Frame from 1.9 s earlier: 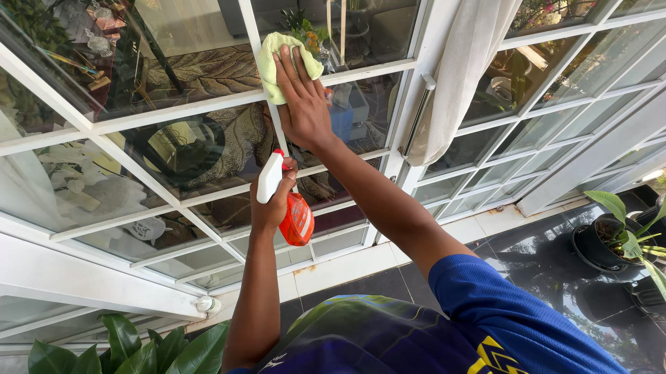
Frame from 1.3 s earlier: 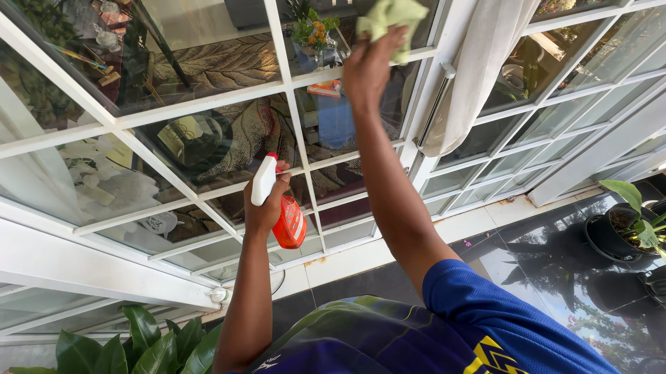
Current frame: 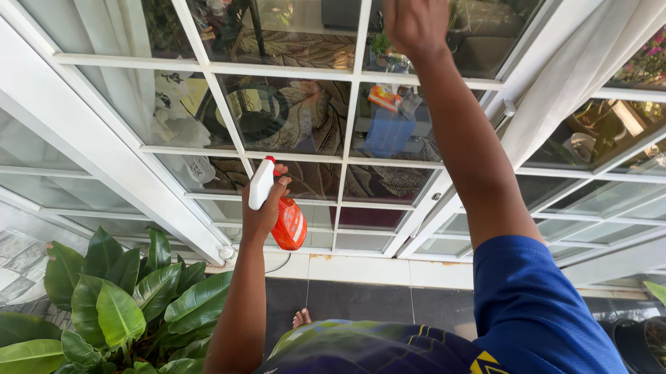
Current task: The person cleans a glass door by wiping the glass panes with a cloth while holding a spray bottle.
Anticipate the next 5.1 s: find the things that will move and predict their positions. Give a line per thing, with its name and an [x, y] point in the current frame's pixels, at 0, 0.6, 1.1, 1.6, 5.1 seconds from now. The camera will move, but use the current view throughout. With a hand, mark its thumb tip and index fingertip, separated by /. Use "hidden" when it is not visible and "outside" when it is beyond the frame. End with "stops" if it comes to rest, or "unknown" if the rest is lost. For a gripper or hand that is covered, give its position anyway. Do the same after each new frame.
light green cloth: [416, 7] outside [381, 48] [345, 113] outside
orange spray bottle with white head: [281, 210] [234, 185] [180, 155] [228, 62] [194, 181]
left hand: [282, 180]/[281, 167] [240, 157]/[242, 146] [194, 122]/[194, 115] outside [203, 154]/[210, 144]
right hand: [402, 5]/[401, 11] [402, 10]/outside [376, 81]/[380, 52] [339, 122]/[348, 108] outside

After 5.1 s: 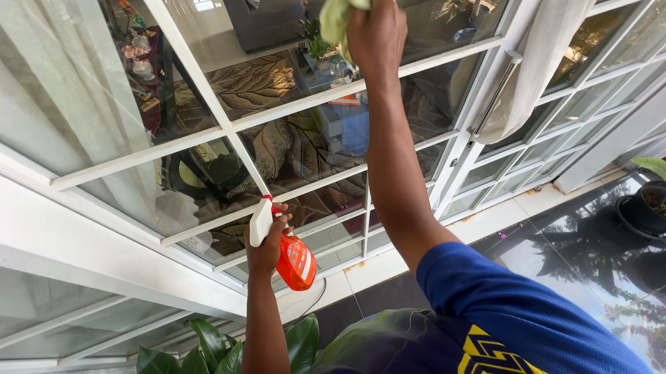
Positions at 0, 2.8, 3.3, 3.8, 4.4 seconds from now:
light green cloth: [337, 19] hidden [190, 61] [239, 106] [378, 67]
orange spray bottle with white head: [286, 247] [267, 274] [268, 272] [281, 267] [315, 255]
left hand: [282, 218]/[281, 205] [261, 242]/[256, 227] [259, 242]/[256, 229] [273, 237]/[270, 225] [309, 225]/[302, 212]

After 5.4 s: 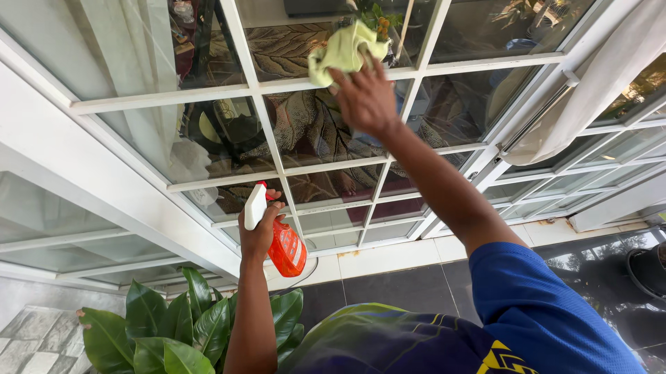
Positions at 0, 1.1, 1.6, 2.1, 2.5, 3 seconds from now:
light green cloth: [348, 50] [267, 20] [328, 25] [386, 29] [430, 33] [406, 52]
orange spray bottle with white head: [278, 235] [272, 214] [284, 190] [304, 184] [322, 181] [332, 183]
left hand: [277, 206]/[274, 192] [274, 185]/[249, 159] [286, 159]/[257, 129] [299, 155]/[267, 128] [317, 152]/[290, 124] [334, 152]/[309, 125]
right hand: [335, 92]/[333, 69] [275, 69]/[267, 43] unknown

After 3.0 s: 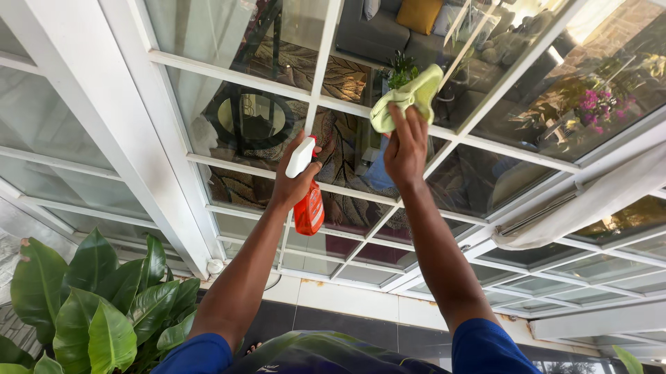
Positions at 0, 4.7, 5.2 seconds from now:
light green cloth: [408, 98] hidden [257, 56]
orange spray bottle with white head: [306, 192] [226, 249] [237, 254]
left hand: [317, 164]/[304, 133] [225, 223]/[221, 201] [236, 228]/[232, 205]

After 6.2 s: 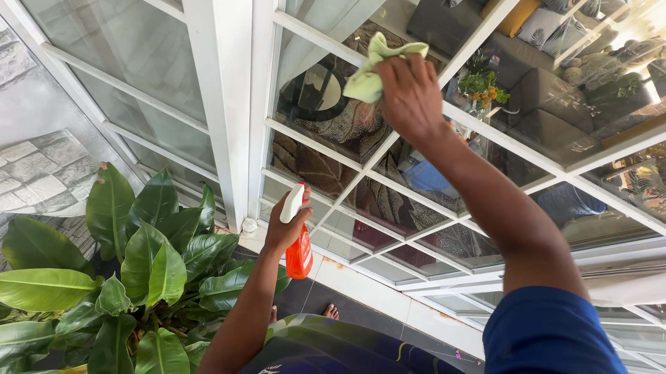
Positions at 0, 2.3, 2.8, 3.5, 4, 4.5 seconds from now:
light green cloth: [379, 66] [374, 48] [379, 51] [442, 250] [453, 226] [459, 229]
orange spray bottle with white head: [297, 237] [285, 238] [289, 239] [357, 179] [381, 182] [387, 183]
left hand: [309, 210]/[306, 188] [291, 214]/[286, 192] [299, 213]/[294, 190] [369, 155]/[362, 125] [390, 157]/[378, 128] [398, 159]/[383, 128]
right hand: [383, 79]/[379, 69] [426, 40]/[412, 16] [401, 61]/[394, 43] [452, 258]/[445, 250] [468, 235]/[456, 226] [480, 234]/[462, 223]

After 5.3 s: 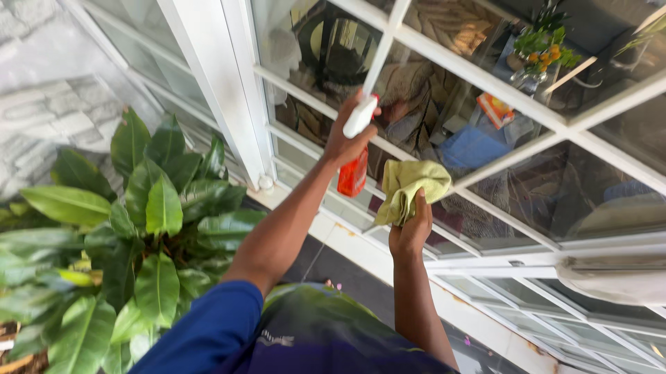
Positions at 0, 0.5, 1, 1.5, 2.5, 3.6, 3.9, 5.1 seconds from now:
light green cloth: [413, 187] [386, 162] [297, 72] [358, 86] [355, 42] [334, 77] [329, 103] [332, 102]
orange spray bottle with white head: [355, 154] [307, 113] [239, 181] [235, 186] [213, 183] [214, 189] [212, 194] [212, 207]
left hand: [373, 128]/[363, 88] [323, 89]/[327, 76] [246, 159]/[247, 143] [241, 168]/[244, 155] [217, 163]/[219, 151] [221, 169]/[225, 156] [217, 173]/[221, 161] [214, 182]/[216, 172]
right hand: [425, 194]/[416, 184] [390, 165]/[389, 161] [311, 91]/[305, 67] [350, 105]/[372, 84] [348, 62]/[380, 45] [327, 91]/[360, 74] [324, 102]/[348, 107] [337, 106]/[335, 105]

